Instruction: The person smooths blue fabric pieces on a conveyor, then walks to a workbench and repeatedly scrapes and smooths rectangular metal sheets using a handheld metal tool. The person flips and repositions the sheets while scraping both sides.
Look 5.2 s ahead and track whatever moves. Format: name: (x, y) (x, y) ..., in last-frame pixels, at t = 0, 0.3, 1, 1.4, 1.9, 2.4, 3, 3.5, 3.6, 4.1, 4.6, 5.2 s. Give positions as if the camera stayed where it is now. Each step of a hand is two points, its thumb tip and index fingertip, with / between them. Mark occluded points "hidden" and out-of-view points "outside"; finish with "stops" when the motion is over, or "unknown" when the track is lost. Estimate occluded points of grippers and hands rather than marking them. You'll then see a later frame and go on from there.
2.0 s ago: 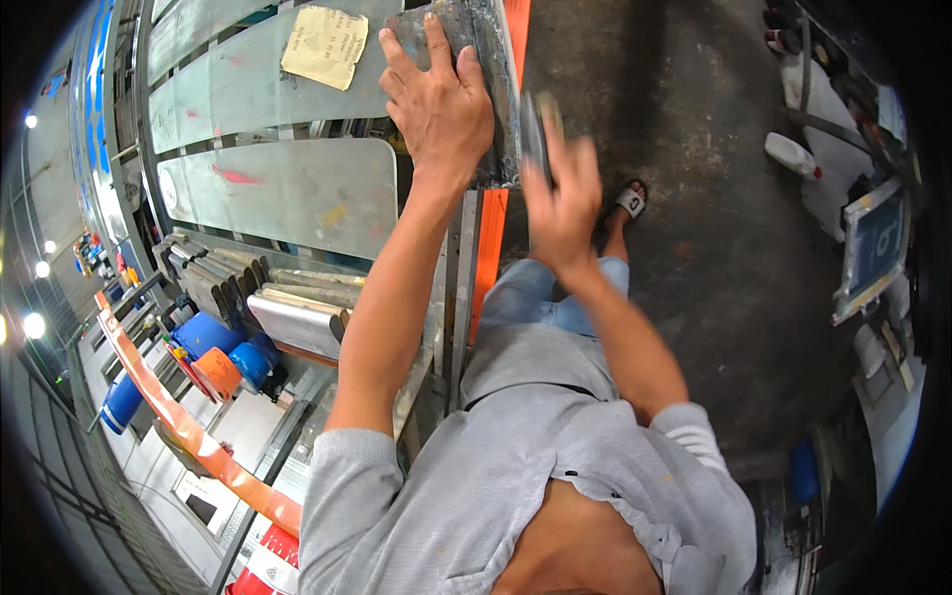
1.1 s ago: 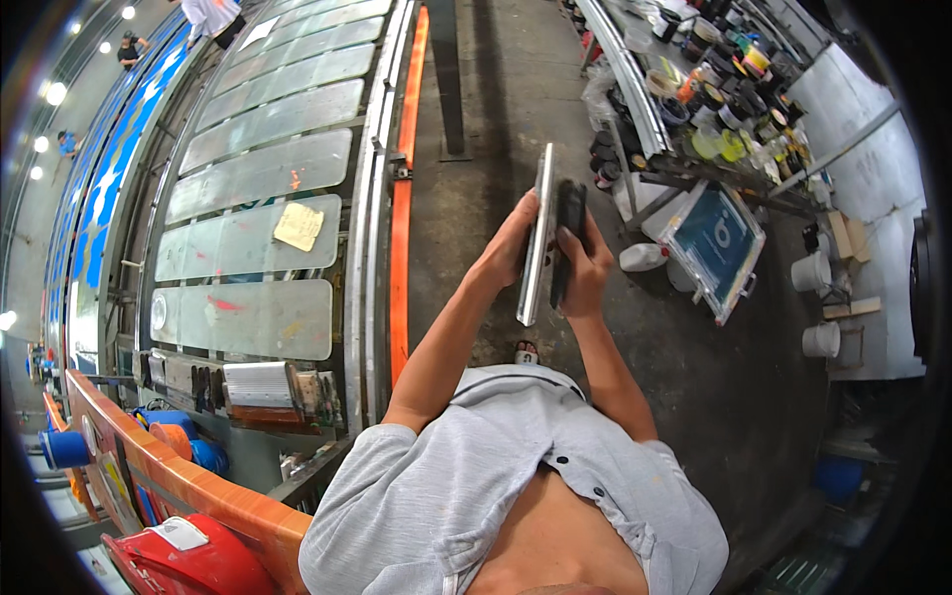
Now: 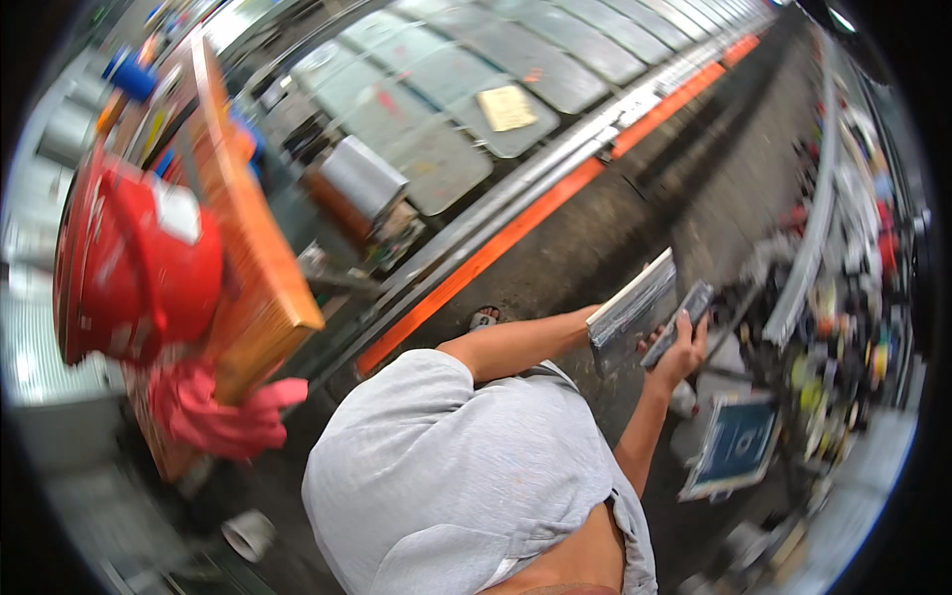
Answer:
wide metal squeegee with white blade: (634, 311) (574, 306) (545, 259) (644, 252) (769, 233) (609, 268) (662, 254) (664, 242) (659, 240) (733, 291) (660, 260) (628, 277)
narrow dark scraping tool: (677, 324) (560, 222) (377, 182) stops
left hand: (641, 275)/(664, 306) (579, 264)/(601, 278) (539, 224)/(565, 232) (610, 158)/(639, 172) (609, 326)/(608, 319) (638, 129)/(642, 111) (647, 233)/(669, 239) (659, 219)/(665, 225) (658, 217)/(663, 220) (679, 364)/(685, 336) (681, 299)/(687, 241) (684, 241)/(672, 180)
right hand: (685, 311)/(693, 298) (564, 232)/(565, 199) (529, 197)/(546, 171) (637, 286)/(640, 278) (749, 279)/(763, 275) (606, 313)/(613, 297) (672, 299)/(680, 282) (609, 324)/(635, 291) (638, 341)/(657, 319) (711, 316)/(693, 303) (664, 300)/(664, 303) (648, 298)/(650, 304)

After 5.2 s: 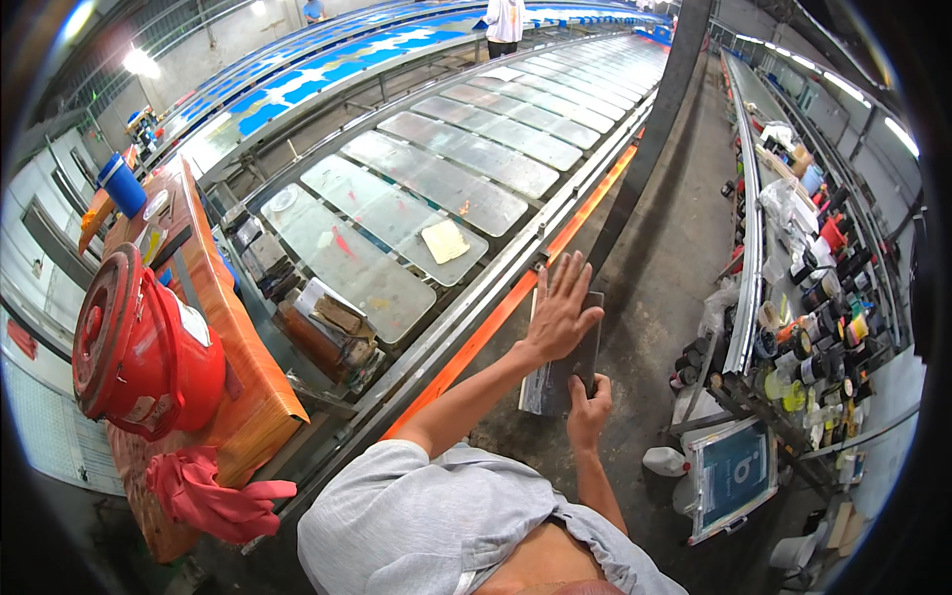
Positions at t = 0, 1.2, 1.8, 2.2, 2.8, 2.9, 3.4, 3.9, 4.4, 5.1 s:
wide metal squeegee with white blade: (564, 361) (608, 372) (627, 316) (573, 356) (648, 443) (654, 453) (692, 518) (736, 531) (786, 535) (799, 551)
left hand: (601, 316)/(582, 270) (535, 249)/(545, 258) (530, 279)/(552, 278) (590, 315)/(597, 283) (632, 415)/(633, 420) (644, 431)/(642, 433) (704, 495)/(694, 499) (748, 523)/(743, 523) (792, 522)/(795, 525) (803, 552)/(802, 548)
right hand: (585, 374)/(590, 379) (590, 395)/(564, 393) (598, 368)/(618, 354) (562, 385)/(574, 373) (635, 472)/(644, 460) (642, 477)/(651, 466) (688, 534)/(684, 522) (727, 549)/(724, 532) (777, 556)/(774, 549) (796, 563)/(791, 552)

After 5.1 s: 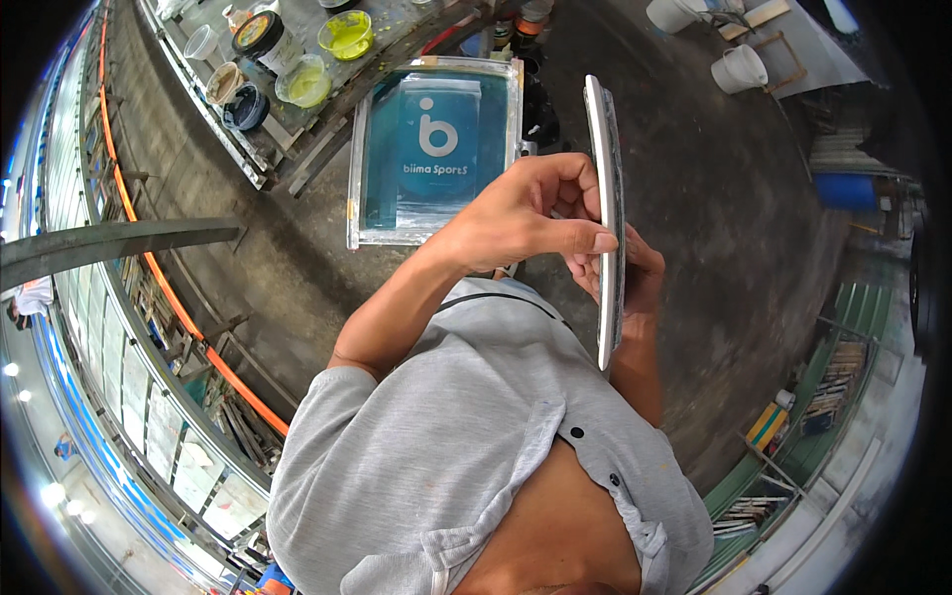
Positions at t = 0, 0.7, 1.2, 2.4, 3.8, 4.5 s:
wide metal squeegee with white blade: (607, 223) (589, 215) (565, 222) (430, 266) hidden (444, 549)
left hand: (606, 245)/(603, 218) (591, 222)/(580, 213) (563, 225)/(551, 218) (412, 294)/(418, 288) (579, 475)/(581, 463) (518, 566)/(522, 560)
right hand: (639, 226)/(591, 230) (614, 225)/(574, 235) (587, 230)/(552, 239) (453, 250)/(438, 252) (466, 480)/(462, 476) (448, 551)/(442, 544)

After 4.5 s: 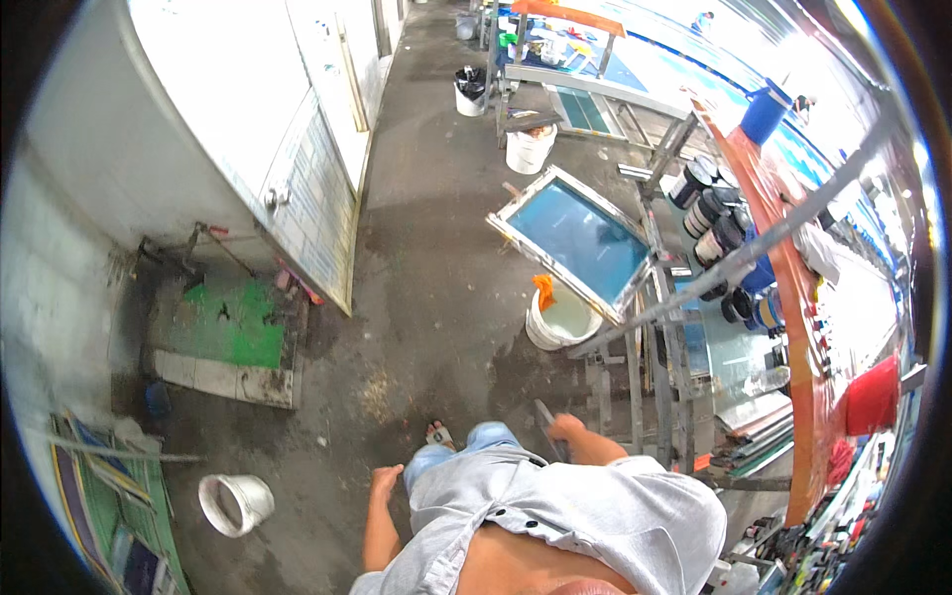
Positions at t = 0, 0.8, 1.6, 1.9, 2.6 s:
wide metal squeegee with white blade: (552, 427) (444, 162) (459, 94) (463, 79) (408, 28)
left hand: (402, 463)/(399, 467) (375, 247)/(372, 269) (393, 116)/(391, 122) (398, 98)/(399, 106) (408, 24)/(407, 30)
right hand: (552, 435)/(557, 430) (455, 168)/(459, 171) (482, 155)/(486, 162) (467, 78)/(471, 82) (435, 46)/(434, 49)

